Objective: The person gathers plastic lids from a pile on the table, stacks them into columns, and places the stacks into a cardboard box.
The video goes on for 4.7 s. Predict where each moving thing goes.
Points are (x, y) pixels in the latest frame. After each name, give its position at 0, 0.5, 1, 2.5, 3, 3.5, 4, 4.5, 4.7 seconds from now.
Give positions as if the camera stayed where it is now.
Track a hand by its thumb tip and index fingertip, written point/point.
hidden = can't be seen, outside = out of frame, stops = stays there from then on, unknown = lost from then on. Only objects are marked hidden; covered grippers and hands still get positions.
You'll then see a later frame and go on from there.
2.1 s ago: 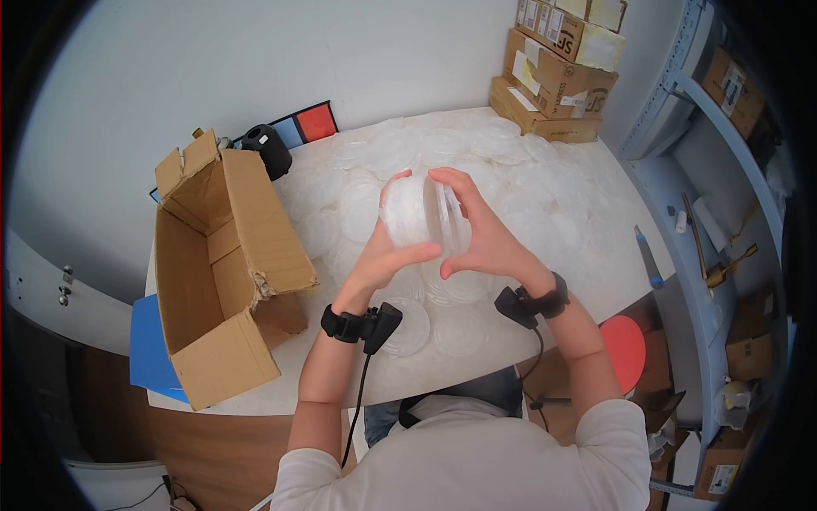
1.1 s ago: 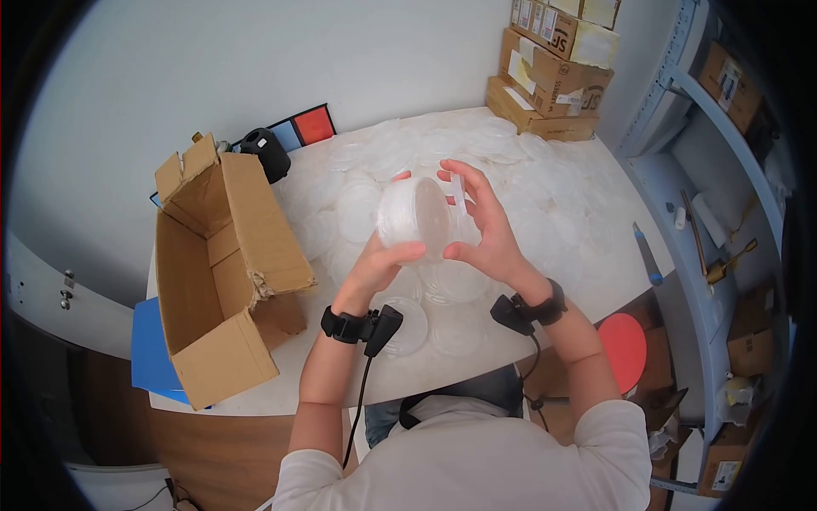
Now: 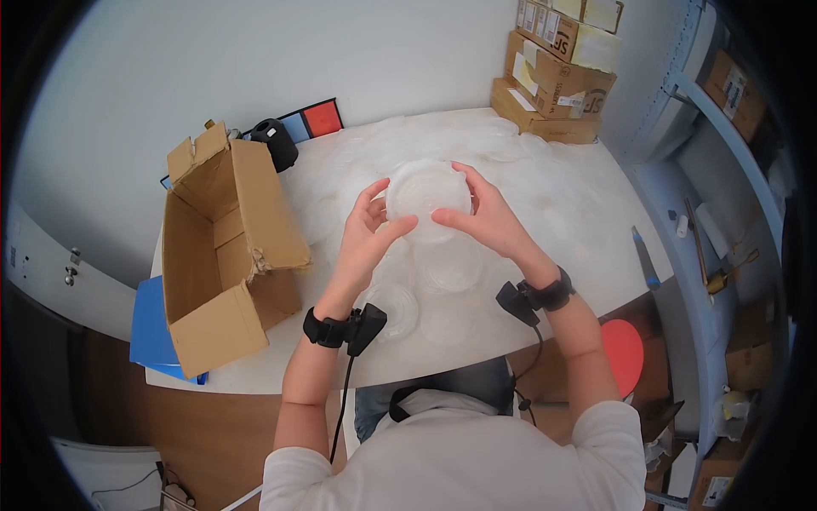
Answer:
stack of translucent plastic lids: (428, 201) (141, 240) hidden hidden hidden hidden hidden hidden hidden
stack of translucent plastic lids: hidden hidden hidden hidden (392, 193) (395, 187) (376, 183) stops
left hand: (404, 214)/(396, 181) (128, 246)/(126, 225) (230, 304)/(237, 292) (318, 220)/(310, 204) (393, 203)/(388, 171) (376, 190)/(383, 164) (332, 161)/(390, 151) (347, 158)/(386, 157) (355, 160)/(384, 158)
right hand: (437, 207)/(441, 165) (466, 218)/(454, 160) (501, 239)/(490, 200) (545, 277)/(533, 239) (469, 194)/(473, 160) (431, 149)/(420, 140) (395, 164)/(401, 143) (375, 192)/(385, 141) (377, 197)/(382, 142)

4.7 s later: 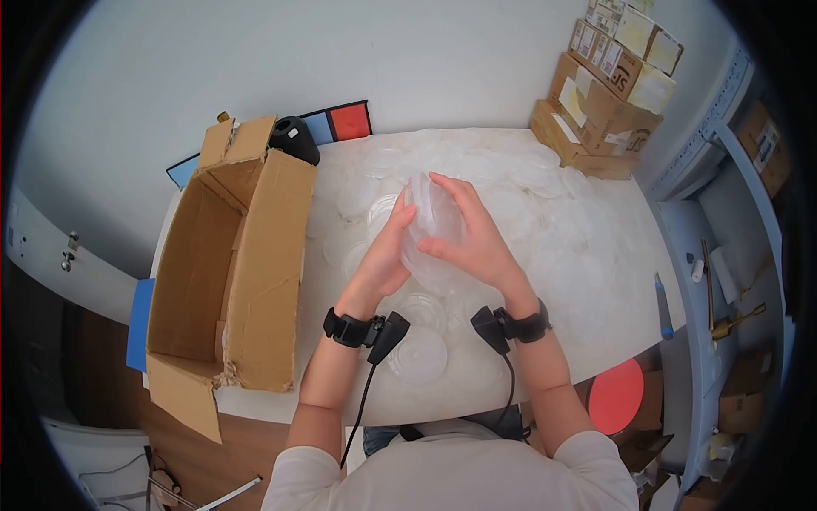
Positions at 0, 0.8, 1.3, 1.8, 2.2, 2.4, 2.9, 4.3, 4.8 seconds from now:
stack of translucent plastic lids: (430, 227) (428, 226) (434, 241) (414, 209) (406, 214) (415, 212) (427, 215) (427, 214) (473, 200)
left hand: (402, 195)/(431, 191) (422, 210)/(425, 178) (414, 213)/(419, 185) (395, 204)/(368, 174) (373, 200)/(408, 183) (377, 195)/(415, 182) (390, 202)/(421, 192) (427, 232)/(389, 163) (440, 251)/(418, 177)
right hand: (425, 244)/(435, 176) (416, 245)/(435, 174) (468, 193)/(478, 157) (436, 217)/(437, 176) (401, 265)/(420, 182) (402, 260)/(426, 180) (419, 247)/(452, 166) (429, 242)/(462, 166) (452, 229)/(483, 156)

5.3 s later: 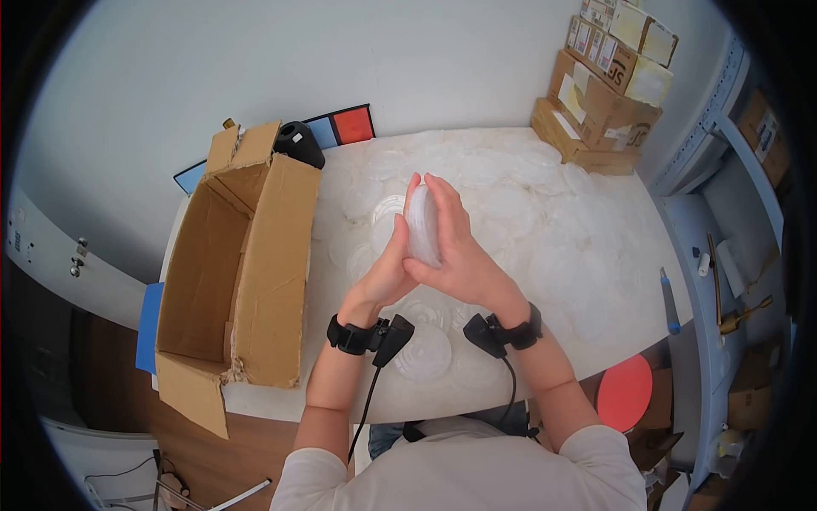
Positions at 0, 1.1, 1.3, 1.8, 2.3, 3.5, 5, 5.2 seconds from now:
stack of translucent plastic lids: (423, 225) (497, 181) (491, 202) (444, 221) (424, 232) (351, 371) (388, 302) (400, 308)
left hand: (395, 208)/(419, 176) (454, 293)/(448, 241) (446, 273)/(444, 237) (404, 200)/(425, 193) (419, 233)/(425, 202) (337, 378)/(352, 319) (375, 301)/(388, 255) (384, 307)/(406, 262)
right hand: (404, 263)/(427, 178) (515, 177)/(514, 157) (509, 189)/(500, 167) (457, 204)/(453, 187) (433, 215)/(432, 194) (460, 344)/(460, 334) (461, 289)/(450, 290) (479, 263)/(471, 263)

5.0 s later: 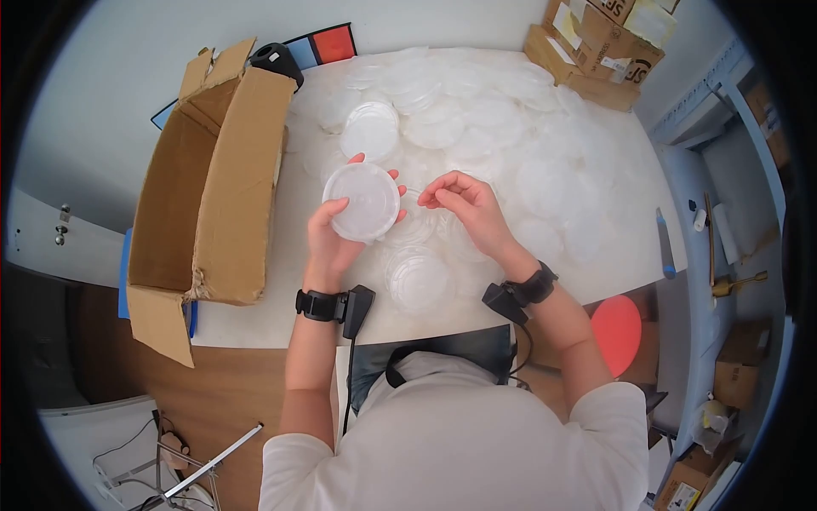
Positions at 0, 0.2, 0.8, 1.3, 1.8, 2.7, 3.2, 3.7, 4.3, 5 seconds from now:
stack of translucent plastic lids: (361, 202) (374, 207) (343, 197) (344, 197) (394, 195) (398, 195) (401, 198) (399, 198) (395, 189) (388, 186)
clear round plastic lids: (420, 284) (420, 284) (412, 283) (412, 267) (458, 193) (428, 222) (448, 221) (444, 214) (424, 188) (407, 184)
left hand: (345, 196)/(363, 154) (354, 202)/(381, 160) (326, 193)/(348, 158) (328, 192)/(348, 159) (387, 180)/(397, 157) (392, 190)/(413, 172) (364, 171)/(406, 158) (395, 192)/(406, 158) (434, 212)/(388, 147) (420, 210)/(386, 146)
right hand: (442, 189)/(430, 191) (463, 161)/(453, 161) (432, 311)/(394, 270) (428, 292)/(394, 255) (461, 199)/(434, 171) (420, 205)/(427, 161) (437, 193)/(432, 174) (443, 185)/(445, 168) (442, 165)/(437, 158) (425, 176)/(419, 163)

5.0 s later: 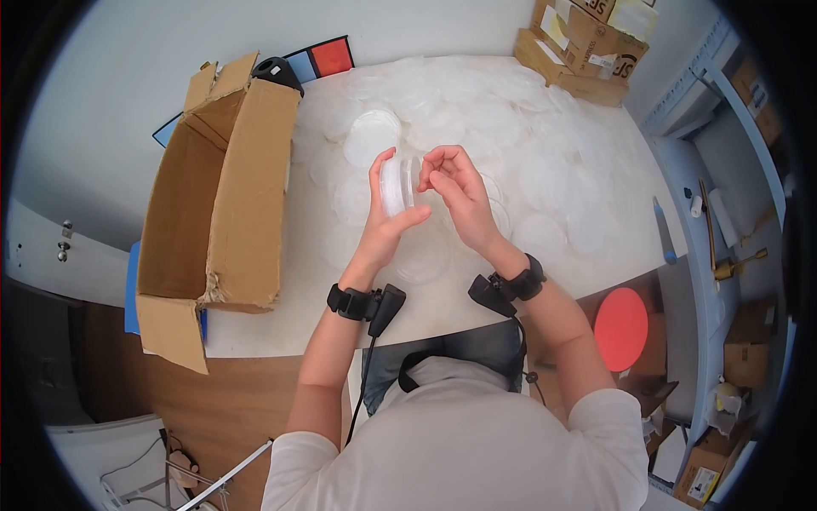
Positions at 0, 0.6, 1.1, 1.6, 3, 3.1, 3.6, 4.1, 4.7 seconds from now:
stack of translucent plastic lids: (396, 187) (434, 213) (396, 195) (388, 194) (407, 201) (417, 188) (460, 78) (436, 89) (475, 88)
left hand: (428, 208)/(391, 150) (439, 243)/(451, 175) (402, 199)/(410, 167) (390, 203)/(397, 166) (422, 202)/(425, 185) (414, 181)/(427, 165) (524, 238)/(529, 231) (514, 214)/(511, 214) (512, 197)/(509, 198)
right hand: (431, 175)/(425, 163) (502, 136)/(499, 129) (485, 173)/(483, 164) (595, 207)/(620, 167) (402, 246)/(387, 168) (406, 222)/(394, 145) (428, 92)/(457, 46) (420, 107)/(434, 50) (495, 53)/(480, 57)

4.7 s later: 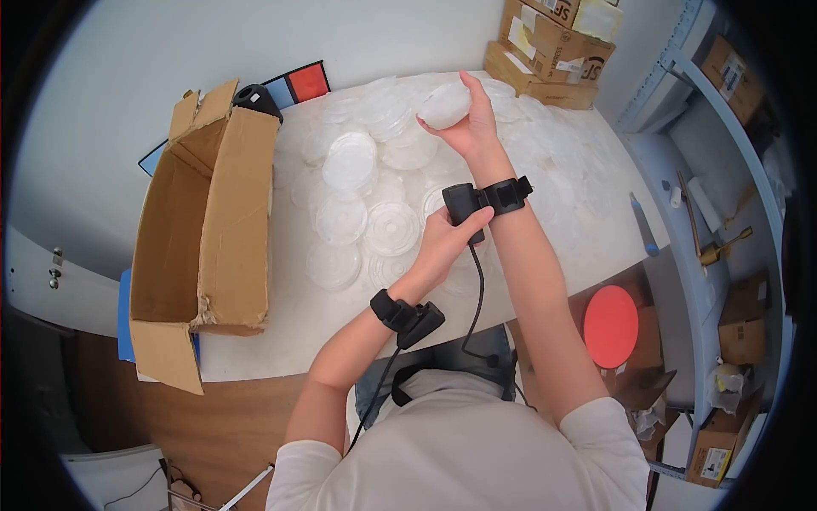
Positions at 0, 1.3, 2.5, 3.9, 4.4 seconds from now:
stack of translucent plastic lids: (444, 105) (374, 199) (388, 212) (386, 202) (382, 204)
left hand: (485, 207)/(483, 208) (352, 182)/(372, 163) (369, 197)/(399, 178) (371, 199)/(387, 176) (368, 189)/(379, 168)
right hand: (461, 70)/(447, 74) (499, 214)/(500, 155) (403, 190)/(398, 161) (396, 228)/(396, 163) (389, 245)/(382, 173)

